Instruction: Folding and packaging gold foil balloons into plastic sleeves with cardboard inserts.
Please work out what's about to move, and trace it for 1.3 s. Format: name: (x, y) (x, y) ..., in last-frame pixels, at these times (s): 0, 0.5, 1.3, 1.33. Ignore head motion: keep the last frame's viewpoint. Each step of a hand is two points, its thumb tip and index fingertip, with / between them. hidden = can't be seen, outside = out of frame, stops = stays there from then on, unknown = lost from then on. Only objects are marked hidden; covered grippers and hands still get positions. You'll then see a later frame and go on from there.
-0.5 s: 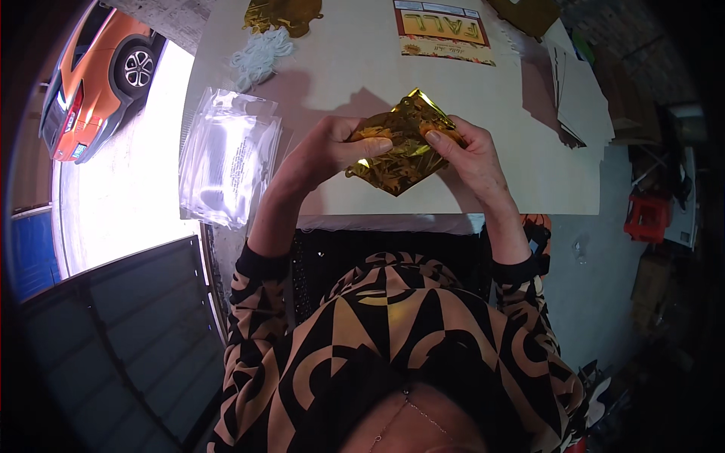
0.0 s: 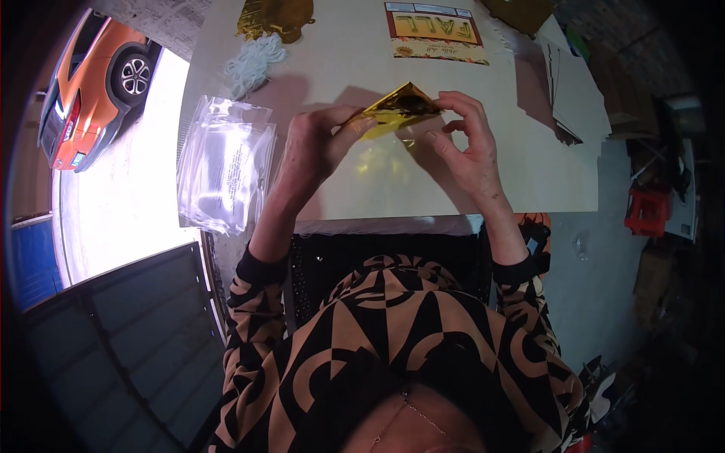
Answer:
folded gold foil balloon: (399, 111) (392, 136) stops
left hand: (370, 124)/(366, 114) (382, 125)/(384, 114) (386, 128)/(383, 113) (388, 130)/(386, 112)
right hand: (433, 132)/(441, 99) (424, 147)/(432, 117) (420, 147)/(426, 132) (420, 149)/(427, 135)

